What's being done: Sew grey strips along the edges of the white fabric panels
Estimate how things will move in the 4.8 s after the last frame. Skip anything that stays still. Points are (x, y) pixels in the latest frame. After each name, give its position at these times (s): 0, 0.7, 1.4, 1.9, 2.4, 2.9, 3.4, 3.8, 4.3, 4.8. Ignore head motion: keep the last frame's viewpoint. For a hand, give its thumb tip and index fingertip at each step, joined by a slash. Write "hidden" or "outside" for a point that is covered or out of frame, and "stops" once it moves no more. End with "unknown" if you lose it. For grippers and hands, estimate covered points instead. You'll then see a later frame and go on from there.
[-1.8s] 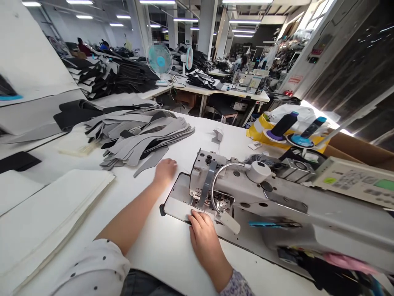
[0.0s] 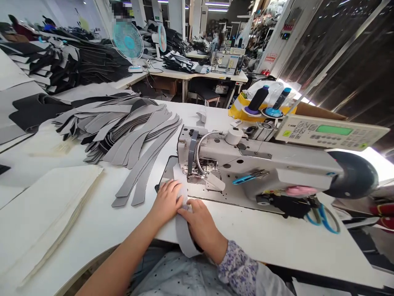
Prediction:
grey fabric strip: (183, 226) (178, 220) (173, 217) (174, 210) (173, 210) (173, 213) (172, 212) (170, 210) (173, 203) (182, 175)
white fabric panel: (49, 214) (49, 214) (49, 214) (49, 214) (49, 214) (49, 214) (49, 214) (43, 213) (58, 195) (155, 238)
left hand: (179, 195)/(182, 184) (181, 188)/(187, 179) (181, 182)/(187, 177) (177, 187)/(181, 180) outside outside outside (32, 242)/(42, 236) (78, 211)/(94, 194) (168, 201)/(174, 194)
right hand: (189, 217)/(176, 211) (185, 228)/(175, 224) (178, 228)/(172, 214) (172, 250)/(160, 235) (165, 269)/(150, 260) (164, 268)/(157, 259) (161, 272)/(163, 267) (170, 259)/(157, 261) (167, 233)/(157, 224) (179, 222)/(172, 219)

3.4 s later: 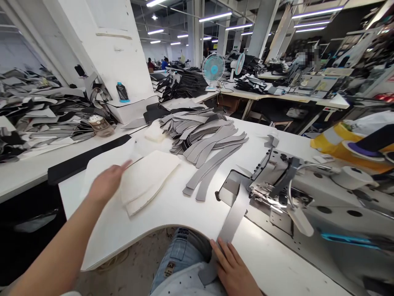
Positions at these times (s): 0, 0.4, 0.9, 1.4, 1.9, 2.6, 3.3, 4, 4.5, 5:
grey fabric strip: (234, 219) (236, 216) (242, 210) (250, 188) (250, 199) (242, 220) (232, 244) (230, 243) (234, 244) (234, 248)
white fabric panel: (148, 177) (148, 172) (163, 164) (209, 232) (209, 226) (209, 226) (209, 218) (212, 215) (213, 186) (215, 184)
left hand: (122, 172)/(127, 165) (149, 186)/(149, 185) (181, 180)/(187, 173) (236, 207)/(239, 203) (241, 192)/(232, 191) (238, 192)/(235, 189) (243, 192)/(239, 188) unknown
right hand: (214, 267)/(214, 264) (228, 260)/(216, 253) (233, 234)/(224, 221) (242, 232)/(235, 225) (242, 225)/(236, 217) (239, 223)/(234, 218) (239, 220)/(235, 217) (240, 213)/(236, 209) (246, 220)/(241, 214) (238, 241)/(234, 232)

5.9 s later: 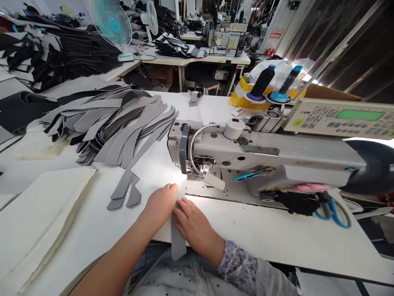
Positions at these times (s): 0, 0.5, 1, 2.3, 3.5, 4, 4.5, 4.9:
grey fabric strip: (178, 230) (179, 210) (176, 213) (179, 198) (183, 182) (181, 184) hidden hidden
white fabric panel: (157, 167) (159, 164) (159, 158) (159, 154) (159, 143) (161, 133) stops
grey fabric strip: (134, 194) (134, 194) (134, 194) (134, 194) (134, 194) (134, 194) (125, 172) (123, 164)
left hand: (170, 196)/(175, 195) (176, 188)/(176, 192) (179, 183)/(180, 187) (172, 186)/(179, 187) (178, 174)/(179, 176) unknown
right hand: (176, 225)/(172, 210) (175, 228)/(174, 214) (172, 222)/(173, 203) (176, 216)/(175, 205) (180, 196)/(176, 191) (182, 197)/(177, 192) (180, 197)/(176, 192) (178, 199)/(174, 195)

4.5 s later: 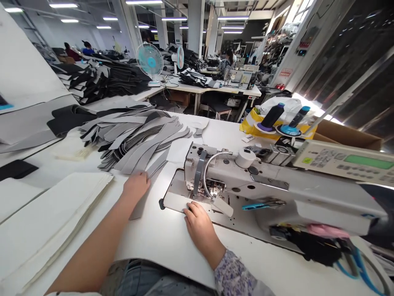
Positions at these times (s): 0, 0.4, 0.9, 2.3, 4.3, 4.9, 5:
grey fabric strip: (147, 183) (151, 172) (149, 173) (182, 251) (178, 227) stops
white fabric panel: (58, 214) (58, 214) (58, 214) (58, 214) (57, 222) (59, 217) (57, 219)
left hand: (149, 179)/(147, 175) (145, 183)/(147, 177) (139, 184)/(140, 186) (189, 209)/(193, 199) (22, 243)/(32, 239) (39, 242)/(34, 252) (42, 231)/(36, 240)
right hand: (187, 216)/(183, 211) (184, 219)/(180, 213) (183, 221)/(179, 215) (184, 254)/(175, 245) outside outside (183, 288)/(165, 287)

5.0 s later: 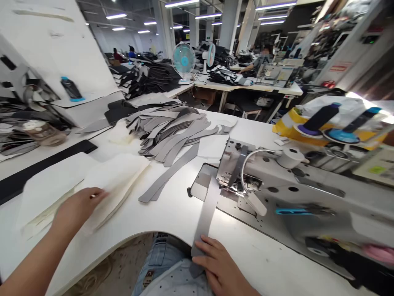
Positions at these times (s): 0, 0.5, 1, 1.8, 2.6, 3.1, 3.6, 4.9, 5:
grey fabric strip: (207, 211) (204, 244) hidden hidden (203, 241) (201, 239) (201, 237) (207, 238) (207, 239)
white fabric panel: (114, 185) (194, 198) (191, 226) (194, 221) (192, 216) (191, 214) (194, 209) (199, 176) (200, 175)
left hand: (109, 190)/(104, 196) (196, 239)/(212, 228) (214, 196)/(210, 186) (209, 185)/(205, 186) unknown
right hand: (211, 263)/(195, 257) (211, 219)/(205, 215) (211, 228)/(208, 227) (208, 224)/(205, 220) (208, 222)/(202, 215) (206, 221)/(201, 213) (211, 214)/(206, 207) (208, 239)/(206, 230) (209, 238)/(207, 227)

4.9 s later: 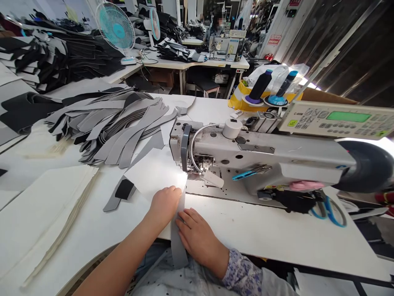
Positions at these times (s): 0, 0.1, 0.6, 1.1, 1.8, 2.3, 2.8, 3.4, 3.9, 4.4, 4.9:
grey fabric strip: (178, 230) (178, 232) (176, 220) (178, 209) (177, 205) (177, 200) (181, 186) (183, 181) (183, 181) hidden hidden
white fabric panel: (156, 173) (157, 171) (160, 165) (162, 157) (162, 149) (162, 148) (163, 144) (162, 140) (167, 131) (192, 112) (192, 112)
grey fabric strip: hidden hidden (134, 187) (134, 187) (134, 187) (134, 187) (134, 187) (134, 187) (134, 187) (135, 163) (150, 243)
left hand: (174, 195)/(176, 200) (174, 193)/(177, 197) (175, 190)/(173, 195) (174, 186)/(176, 191) (178, 180)/(182, 179) (178, 181)/(180, 183) (179, 177)/(183, 179) (179, 173)/(180, 175) (179, 169)/(180, 166) (163, 162)/(159, 155) (165, 214)/(169, 205)
right hand: (179, 231)/(176, 223) (179, 230)/(176, 220) (175, 230)/(172, 217) (176, 222)/(175, 209) (178, 207)/(174, 195) (179, 204)/(176, 195) (181, 197)/(179, 192) (185, 193)/(179, 189) (186, 195)/(180, 187) (187, 194)/(179, 187) (183, 200)/(172, 191)

